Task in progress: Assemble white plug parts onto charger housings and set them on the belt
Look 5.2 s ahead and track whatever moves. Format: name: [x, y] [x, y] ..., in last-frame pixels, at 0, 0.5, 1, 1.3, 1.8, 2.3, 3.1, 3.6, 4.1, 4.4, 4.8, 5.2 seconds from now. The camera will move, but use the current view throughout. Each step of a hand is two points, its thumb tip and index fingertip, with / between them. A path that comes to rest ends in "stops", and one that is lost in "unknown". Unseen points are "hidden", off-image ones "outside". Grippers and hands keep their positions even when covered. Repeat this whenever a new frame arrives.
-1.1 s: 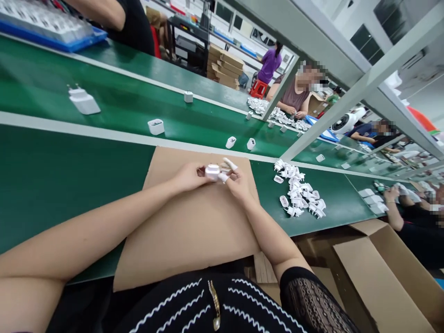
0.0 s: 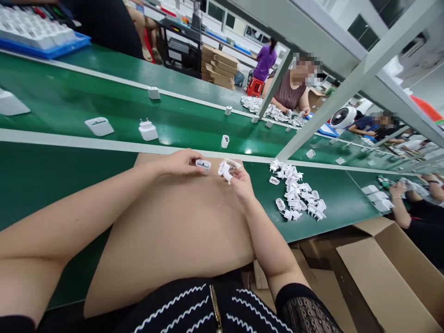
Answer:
white charger housing: [203, 166] [188, 182] [182, 182] [182, 182] [177, 181] [180, 184] [68, 120] stops
white two-pin plug part: [225, 171] [206, 176] [195, 178] [195, 179] [190, 179] [193, 180] [57, 109] stops
white charger housing: [225, 142] [225, 142] [225, 142] [225, 142] [225, 142] [225, 142] [225, 142] [164, 135] [202, 183] [196, 181] [187, 182] [180, 182]
white two-pin plug part: hidden hidden hidden hidden hidden hidden [274, 172] [248, 171] [220, 178] [209, 177] [165, 177] [167, 180]
left hand: [206, 172]/[206, 168] [209, 190]/[210, 172] [207, 188]/[207, 181] [208, 187]/[205, 184] [208, 187]/[207, 183] [208, 188]/[203, 186] [172, 125]/[149, 105] [167, 137]/[154, 136] [212, 190]/[207, 184] [211, 190]/[208, 185] [210, 189]/[206, 186] [210, 188]/[204, 188]
right hand: [222, 174]/[225, 162] [211, 179]/[212, 173] [211, 182]/[204, 174] [207, 180]/[198, 176] [210, 181]/[199, 175] [210, 184]/[198, 178] [268, 177]/[268, 171] [240, 166]/[239, 163] [222, 177]/[224, 172] [220, 178]/[222, 171] [213, 182]/[203, 173] [216, 186]/[201, 176]

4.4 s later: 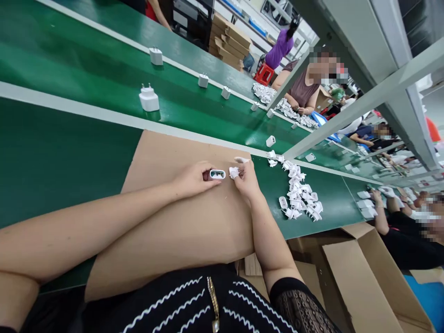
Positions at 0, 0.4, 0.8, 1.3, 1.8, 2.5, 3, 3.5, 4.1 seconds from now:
white charger housing: [217, 174] [211, 174] [208, 175] [204, 174] [226, 182] [203, 146] [181, 112] stops
white two-pin plug part: [234, 172] [201, 171] [201, 174] [198, 172] [231, 179] [200, 136] [175, 101] stops
white charger housing: [271, 141] [271, 141] [271, 141] [271, 141] [271, 141] [271, 141] [215, 127] [214, 171] [220, 173]
white two-pin plug part: hidden hidden hidden hidden hidden [269, 172] [255, 163] [232, 169] [224, 169]
left hand: [221, 181]/[217, 176] [220, 181]/[215, 176] [221, 180]/[213, 178] [220, 180]/[212, 178] [223, 182]/[217, 177] [192, 108]/[170, 83] [225, 133]/[226, 126] [228, 180]/[224, 175] [226, 180]/[219, 177]
right hand: [230, 170]/[232, 162] [225, 174]/[216, 163] [226, 178]/[212, 166] [226, 177]/[212, 168] [229, 167]/[233, 148] [268, 177]/[269, 169] [254, 164]/[254, 158] [234, 169]/[231, 164] [230, 175]/[222, 175]

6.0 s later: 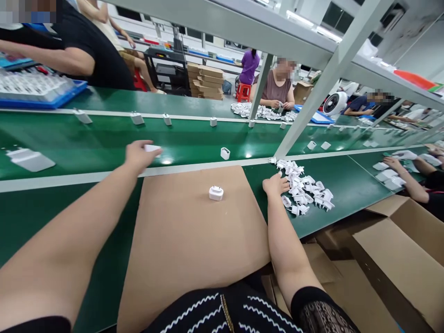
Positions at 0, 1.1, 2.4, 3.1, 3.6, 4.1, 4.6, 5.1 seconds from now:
white charger housing: [216, 195] [216, 195] [216, 195] [216, 195] [216, 195] [220, 192] [144, 150] [136, 153]
white two-pin plug part: [216, 190] [216, 190] [216, 190] [216, 190] [216, 190] [220, 187] [140, 145] [131, 148]
white charger housing: [225, 154] [208, 155] [177, 212] [178, 214] [181, 215] [226, 205] [163, 154] [144, 157]
white two-pin plug part: hidden [256, 173] [173, 210] [166, 212] [171, 214] [229, 201] [162, 150] [147, 152]
white charger housing: [152, 149] [229, 170] stops
left hand: [169, 145]/[164, 148] [201, 159]/[197, 155] [202, 215]/[203, 209] [202, 215]/[204, 208] [204, 215]/[204, 208] [225, 209]/[226, 200] [158, 154]/[147, 155] [166, 156]/[148, 144]
right hand: [266, 180]/[275, 175] [242, 173]/[243, 169] [207, 208]/[194, 205] [206, 206]/[195, 203] [209, 210]/[196, 205] [274, 172]/[282, 167] [277, 179]/[282, 177] [265, 169]/[270, 165]

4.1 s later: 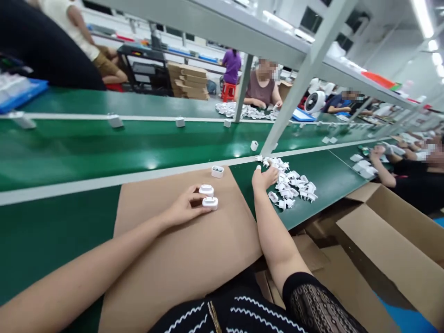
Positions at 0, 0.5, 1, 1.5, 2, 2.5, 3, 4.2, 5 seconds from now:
white charger housing: [206, 191] [119, 153] [108, 157] [84, 165] [84, 165] [84, 165] hidden hidden hidden
white two-pin plug part: [206, 187] [113, 149] [101, 152] [75, 158] [75, 158] [75, 158] hidden hidden hidden
white charger housing: [210, 203] [141, 157] [117, 161] [117, 161] [117, 161] [117, 161] [117, 161] hidden hidden
white two-pin plug part: [210, 199] [138, 152] [120, 154] [89, 158] [89, 158] [89, 158] [89, 158] hidden hidden
white charger housing: [218, 171] [218, 171] [218, 171] [215, 170] [208, 192] [203, 190] [202, 193] [188, 196] [167, 183]
white two-pin plug part: hidden hidden [258, 164] [236, 171] [214, 183] [190, 186] [199, 184] [186, 193] [164, 181]
left hand: [212, 208]/[214, 200] [136, 157]/[124, 159] [146, 159]/[124, 147] [214, 173]/[211, 169] [209, 198]/[204, 191] [209, 195]/[206, 192] [211, 203]/[210, 188] [204, 199]/[198, 201] [181, 185]/[175, 185]
right hand: [260, 168]/[267, 163] [265, 175]/[268, 173] [251, 166]/[257, 161] [231, 170]/[230, 166] [214, 185]/[218, 180] [208, 186]/[199, 183] [208, 182]/[209, 179] [207, 195]/[192, 195] [256, 169]/[267, 164]

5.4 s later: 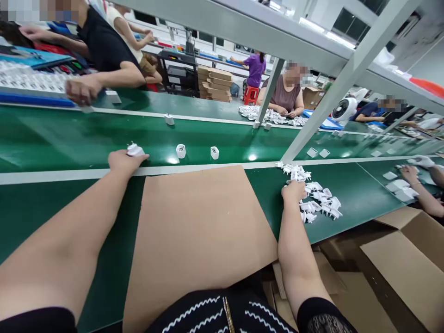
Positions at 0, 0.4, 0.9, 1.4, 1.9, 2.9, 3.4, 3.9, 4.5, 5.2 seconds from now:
white charger housing: [137, 153] [123, 159] [123, 159] [123, 159] [123, 159] hidden hidden hidden hidden hidden
white two-pin plug part: [132, 148] [117, 153] [117, 153] [117, 153] [117, 153] hidden hidden hidden hidden hidden
white charger housing: [181, 151] [173, 151] [219, 195] [216, 194] [211, 196] [181, 153] [163, 155] stops
white two-pin plug part: hidden [248, 183] [240, 188] [207, 194] [200, 196] [179, 149] [160, 148] stops
white charger housing: [214, 153] [214, 153] [214, 153] [214, 153] [214, 153] [214, 153] hidden hidden [204, 195] [193, 198]
white two-pin plug part: hidden hidden hidden hidden hidden hidden [297, 174] [234, 181] [218, 186] [205, 194]
left hand: [154, 147]/[142, 154] [181, 154]/[176, 149] [228, 204]/[222, 184] [226, 204]/[220, 193] [228, 202]/[219, 200] [187, 156]/[182, 154] unknown
right hand: [289, 188]/[288, 183] [250, 180]/[246, 174] [239, 183]/[240, 180] [224, 191]/[222, 183] [227, 195]/[218, 189] [288, 182]/[293, 179] [285, 178]/[289, 172] [229, 179]/[230, 175] [223, 186]/[226, 181] [222, 195]/[215, 188]

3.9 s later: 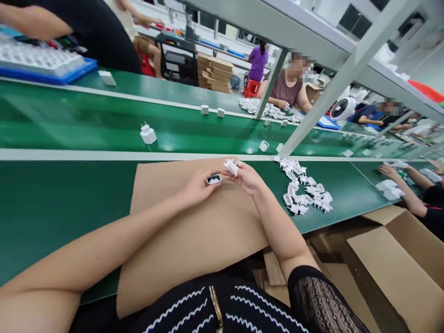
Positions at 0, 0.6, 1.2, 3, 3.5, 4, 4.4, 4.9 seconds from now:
white charger housing: hidden [203, 177] [193, 178] hidden hidden [103, 133] stops
white two-pin plug part: [231, 166] [214, 170] [202, 177] hidden hidden [97, 127] stops
white charger housing: [264, 145] [264, 145] [264, 145] [264, 145] [226, 153] [212, 180] [209, 182] [209, 183]
white two-pin plug part: hidden hidden hidden hidden [252, 165] [222, 177] [220, 177] [214, 180]
right hand: [226, 167]/[227, 164] [219, 173]/[223, 169] [218, 183]/[211, 175] [265, 178]/[267, 172] [248, 171]/[252, 158] [221, 182]/[220, 172] [217, 179]/[219, 172] [219, 182]/[210, 175]

